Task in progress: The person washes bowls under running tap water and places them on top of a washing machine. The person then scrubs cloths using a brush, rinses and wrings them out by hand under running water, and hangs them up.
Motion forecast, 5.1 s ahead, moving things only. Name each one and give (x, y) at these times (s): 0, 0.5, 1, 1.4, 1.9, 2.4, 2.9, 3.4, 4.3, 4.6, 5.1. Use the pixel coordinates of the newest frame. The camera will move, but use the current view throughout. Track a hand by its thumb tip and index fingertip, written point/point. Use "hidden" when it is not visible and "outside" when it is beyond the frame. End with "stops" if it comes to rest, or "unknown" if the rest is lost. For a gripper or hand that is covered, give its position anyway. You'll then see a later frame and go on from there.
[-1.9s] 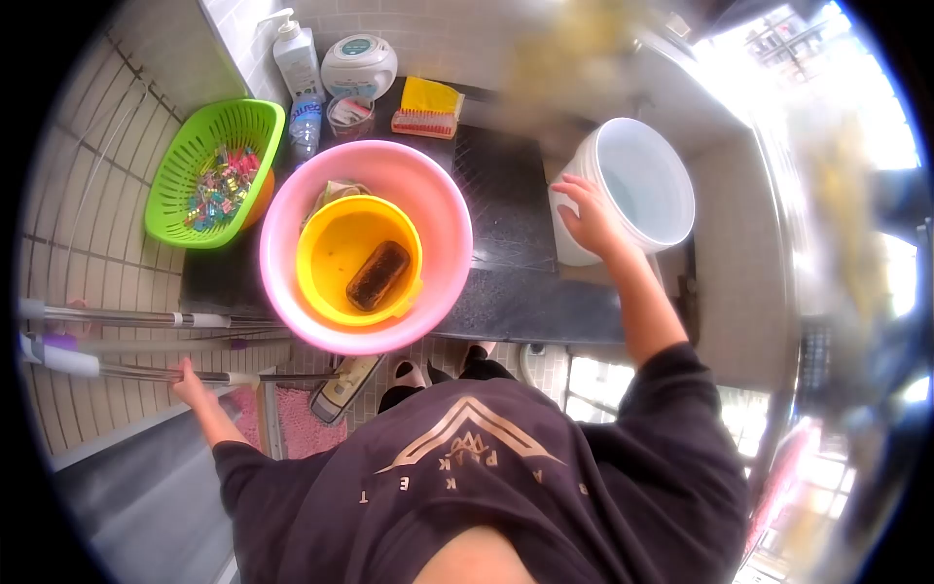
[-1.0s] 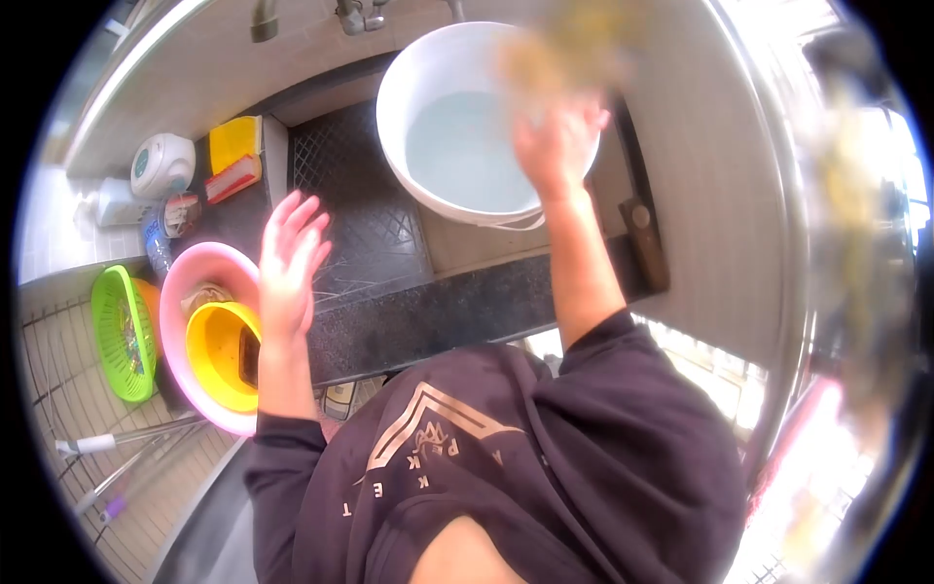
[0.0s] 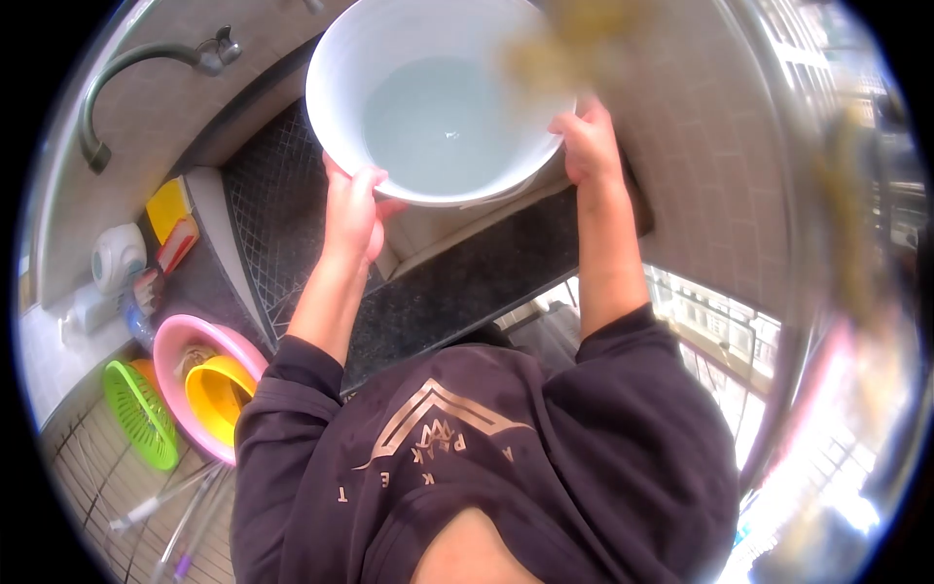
white plastic bucket: (441, 99) (466, 81) (464, 84) (453, 73) stops
large pink basin: (209, 387) (209, 387) (209, 387) (209, 387) (209, 387) (237, 375) (236, 365) (259, 277) (286, 198) (273, 195) (273, 195)
yellow plastic bowl: (220, 399) (220, 399) (220, 399) (220, 399) (220, 399) (242, 390) (239, 382) (256, 289) (277, 214) (269, 196) (269, 196)
dark brown scrub brush: (246, 401) (246, 401) (246, 401) (246, 401) (246, 401) (246, 401) (243, 396) (262, 313) (201, 189) (291, 218) (498, 252)
grey cloth with green trim: (190, 361) (190, 361) (190, 361) (190, 361) (190, 361) (198, 344) (195, 331) (226, 210) hidden hidden hidden
curved metal faucet: (131, 60) (131, 60) (131, 60) (131, 60) (152, 50) (173, 41) (126, 208) hidden hidden hidden hidden
thin white hose: hidden hidden (608, 188) (603, 170) (577, 209) stops
left hand: (380, 171)/(357, 134) (392, 100)/(383, 77) (368, 81)/(351, 78) (398, 270)/(392, 248) (235, 431)/(220, 422) (256, 453)/(258, 438) (260, 450)/(256, 434) (251, 375)/(247, 356) (250, 266)/(229, 267) (240, 195)/(245, 182) (213, 184)/(209, 157)
right hand: (554, 121)/(552, 72) (573, 99)/(579, 71) (623, 203)/(629, 189) (633, 192)/(639, 182) (293, 199)/(273, 183) (238, 61)/(230, 36) (185, 213)/(179, 213) (269, 249)/(262, 207) (193, 193)/(203, 191) (306, 236)/(302, 203) (502, 269)/(504, 242)

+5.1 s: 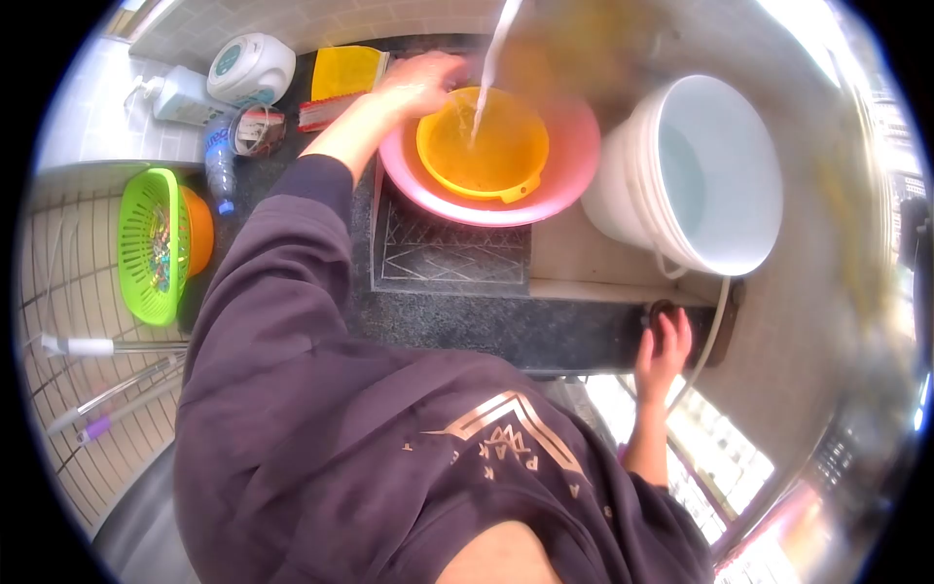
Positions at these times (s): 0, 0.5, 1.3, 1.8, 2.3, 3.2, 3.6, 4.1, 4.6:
yellow plastic bowl: (483, 143) (470, 147) (520, 129) (476, 93) (455, 93) (433, 108) (455, 126) stops
grey cloth with green trim: hidden hidden (442, 119) hidden hidden (516, 143) (536, 113) (464, 129) (446, 154)
red scrub brush with white bristles: (330, 112) (348, 82) (351, 55) stops
left hand: (451, 90)/(462, 64) (340, 96)/(358, 62) (473, 129)/(478, 120) (463, 126)/(469, 127) (458, 142)/(441, 127) (410, 137)/(361, 98) (434, 151)/(394, 103) (440, 159)/(404, 113) (426, 148)/(406, 105)
right hand: (647, 333)/(663, 316) (441, 87)/(444, 78) (545, 128)/(540, 87) (479, 63)/(476, 48) (505, 153)/(510, 140) (507, 103)/(517, 101) (558, 81)/(560, 82) (464, 123)/(471, 103) (443, 172)/(425, 156)

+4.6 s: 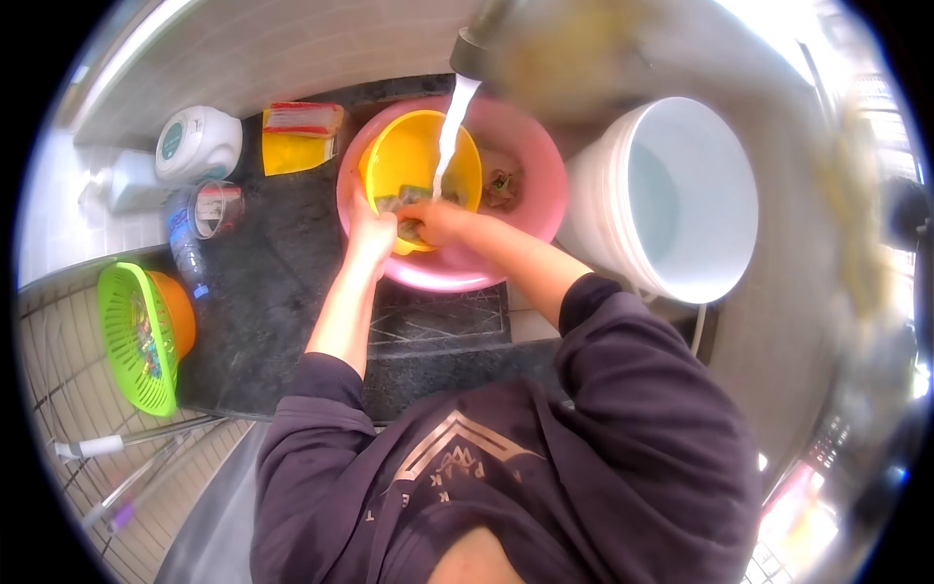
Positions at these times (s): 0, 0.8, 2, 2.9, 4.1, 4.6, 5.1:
yellow plastic bowl: (420, 178) (359, 156) (403, 174) (440, 195) (410, 195) (438, 182) (462, 197)
grey cloth with green trim: (410, 212) (380, 166) (427, 192) (461, 216) (431, 221) (458, 197) (475, 161)
left hand: (388, 214)/(361, 168) (342, 220)/(294, 181) (381, 220)/(338, 180) (410, 221)/(380, 190) (195, 218)/(186, 215) (407, 206)/(380, 181) (435, 230)/(414, 185)
right hand: (410, 232)/(389, 216) (451, 210)/(438, 202) (561, 279)/(555, 276) (588, 352)/(591, 348) (412, 169)/(412, 164) (437, 212)/(439, 193) (466, 158)/(480, 149)

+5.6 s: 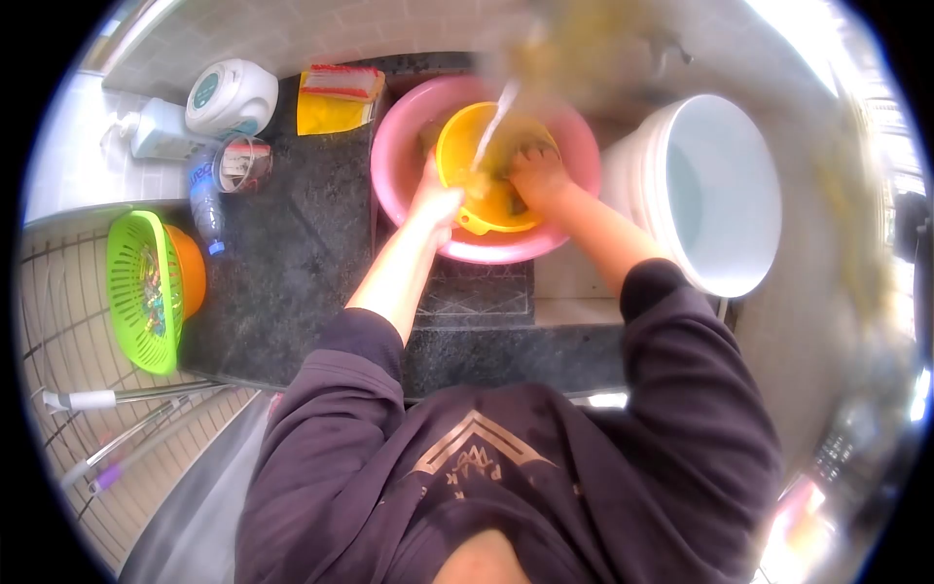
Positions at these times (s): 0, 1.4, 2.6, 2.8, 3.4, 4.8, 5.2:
yellow plastic bowl: (499, 166) (496, 162) (492, 131) (493, 135) (467, 155) (456, 123) (446, 181)
grey cloth with green trim: (525, 168) (493, 193) (493, 128) (564, 114) (468, 107) (483, 119) (461, 84)
left hand: (464, 200)/(448, 139) (465, 198)/(441, 142) (517, 179)/(510, 165) (507, 139)/(493, 133) (391, 123)/(435, 127) (420, 125)/(434, 112) (367, 173)/(395, 156)
right hand: (517, 193)/(512, 178) (491, 211)/(483, 209) (510, 117)/(493, 96) (574, 121)/(570, 85) (452, 149)/(448, 118) (472, 138)/(471, 108) (461, 68)/(469, 70)

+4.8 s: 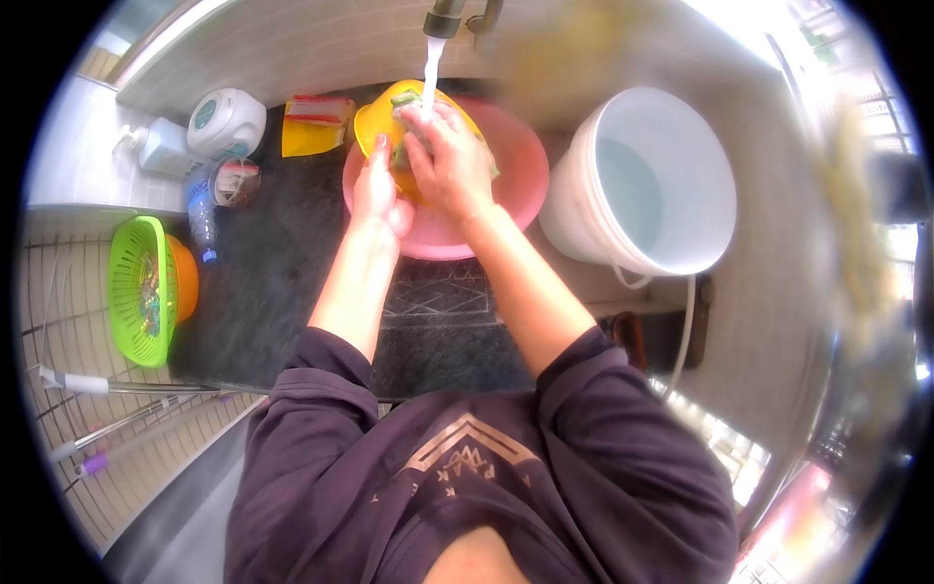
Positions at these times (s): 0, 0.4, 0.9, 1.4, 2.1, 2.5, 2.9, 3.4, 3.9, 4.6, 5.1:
large pink basin: (450, 178) (450, 178) (450, 178) (450, 178) (432, 178) (414, 188) (398, 189) (416, 182) (395, 189) (419, 165) (394, 182)
yellow plastic bowl: (412, 139) (399, 187) (263, 246) (254, 279) stops
grey cloth with green trim: (414, 124) (410, 102) (433, 156) (436, 188) (419, 180) (492, 168) (546, 231) (397, 221) (444, 140) (445, 193) (330, 213)
small brownish cloth: (390, 164) (390, 164) (390, 164) (390, 164) (411, 195) (480, 193) (537, 254) (535, 269) stops
left hand: (374, 138)/(389, 128) (329, 176)/(354, 164) (287, 293)/(274, 289) (348, 314)/(320, 278) (400, 216)/(373, 185) (378, 216)/(346, 176) (359, 234)/(320, 179) (372, 222)/(337, 184) (346, 249)/(331, 211) (370, 200)/(335, 167) (351, 210)/(319, 174)
right hand: (408, 140)/(406, 117) (408, 90)/(419, 91) (415, 127)/(405, 120) (414, 191)/(415, 169) (422, 174)/(422, 160) (481, 150)/(492, 134) (543, 237)/(550, 219) (409, 187)/(385, 186) (436, 188)/(436, 166) (434, 221)/(434, 213) (336, 220)/(308, 224)

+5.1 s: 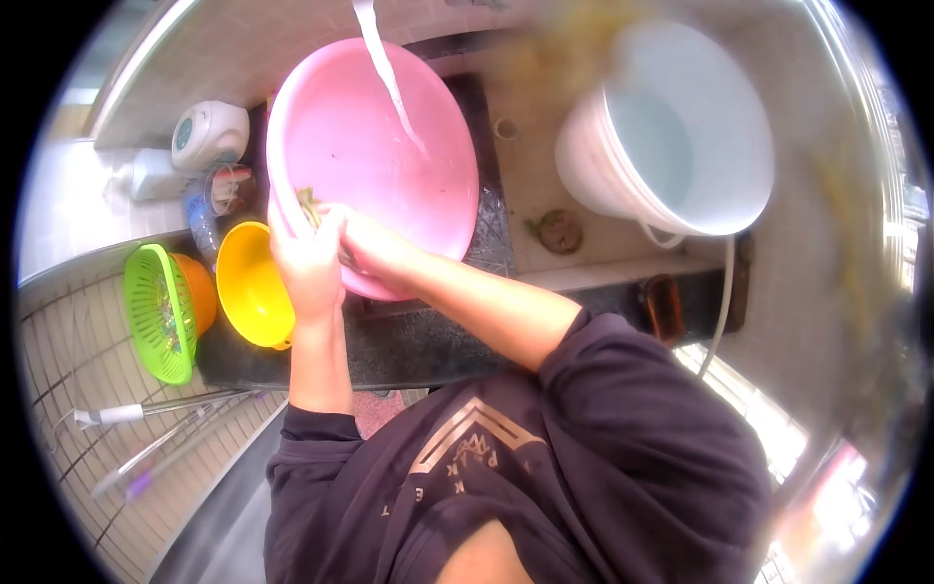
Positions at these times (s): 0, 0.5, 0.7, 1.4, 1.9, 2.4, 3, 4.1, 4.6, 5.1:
large pink basin: (374, 166) (382, 157) (392, 168) (388, 179) (382, 157) (398, 145) (395, 152) (378, 159) (336, 185) (354, 174)
grey cloth with green trim: (311, 213) (410, 198) (325, 206) (462, 121) (329, 203) (453, 112) (557, 221) (320, 89) (375, 61) (458, 162)
left hand: (330, 207)/(291, 175) (324, 206)/(300, 156) (321, 209)/(297, 159) (321, 223)/(301, 171) (312, 203)/(297, 149) (317, 190)/(309, 143) (319, 149)/(355, 105) (280, 174)/(287, 132) (263, 266)/(259, 237) (273, 218)/(277, 201)
right hand: (317, 221)/(292, 229) (397, 222)/(388, 207) (317, 205)/(309, 194) (441, 152)/(448, 112) (347, 245)/(316, 218) (452, 153)/(444, 142) (571, 231)/(554, 195) (322, 131)/(315, 111) (365, 56)/(368, 72) (439, 197)/(440, 170)

